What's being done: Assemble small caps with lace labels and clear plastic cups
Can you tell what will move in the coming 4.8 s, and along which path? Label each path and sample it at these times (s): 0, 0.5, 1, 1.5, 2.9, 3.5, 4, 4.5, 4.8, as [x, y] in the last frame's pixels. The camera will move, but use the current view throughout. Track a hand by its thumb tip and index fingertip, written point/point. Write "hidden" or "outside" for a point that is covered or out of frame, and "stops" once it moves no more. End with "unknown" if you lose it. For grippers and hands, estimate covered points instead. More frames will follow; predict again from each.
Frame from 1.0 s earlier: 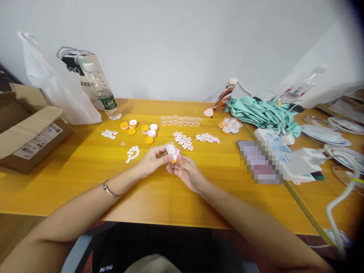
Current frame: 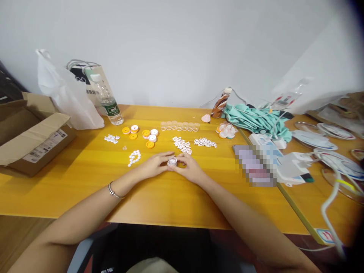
orange and white cap with clear cup: [172, 162] [171, 164] [172, 163] [172, 163] [214, 127] stops
small white round disc: hidden hidden hidden hidden hidden hidden hidden [119, 136] [167, 162]
left hand: [173, 167]/[179, 159] [172, 173]/[175, 154] [170, 179]/[171, 156] [169, 179]/[171, 156] [169, 178]/[171, 155] [170, 179]/[172, 157] [112, 138]/[115, 136] [122, 136]/[122, 137] [166, 161]/[166, 162]
right hand: [170, 167]/[170, 162] [171, 169]/[171, 158] [175, 178]/[174, 158] [174, 175]/[174, 156] [214, 125]/[216, 120] [176, 184]/[174, 167] [176, 183]/[174, 166] unknown

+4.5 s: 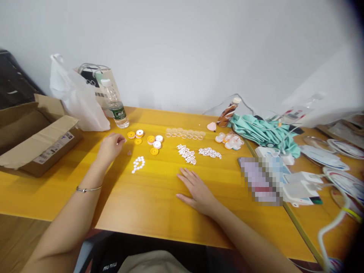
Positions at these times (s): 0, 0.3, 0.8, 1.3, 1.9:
small white round disc: [125, 141] [171, 172] [172, 175] stops
left hand: [127, 142]/[127, 142] [170, 171]/[170, 172] [173, 176]/[174, 176] [156, 155]/[157, 152] [139, 145]/[138, 144]

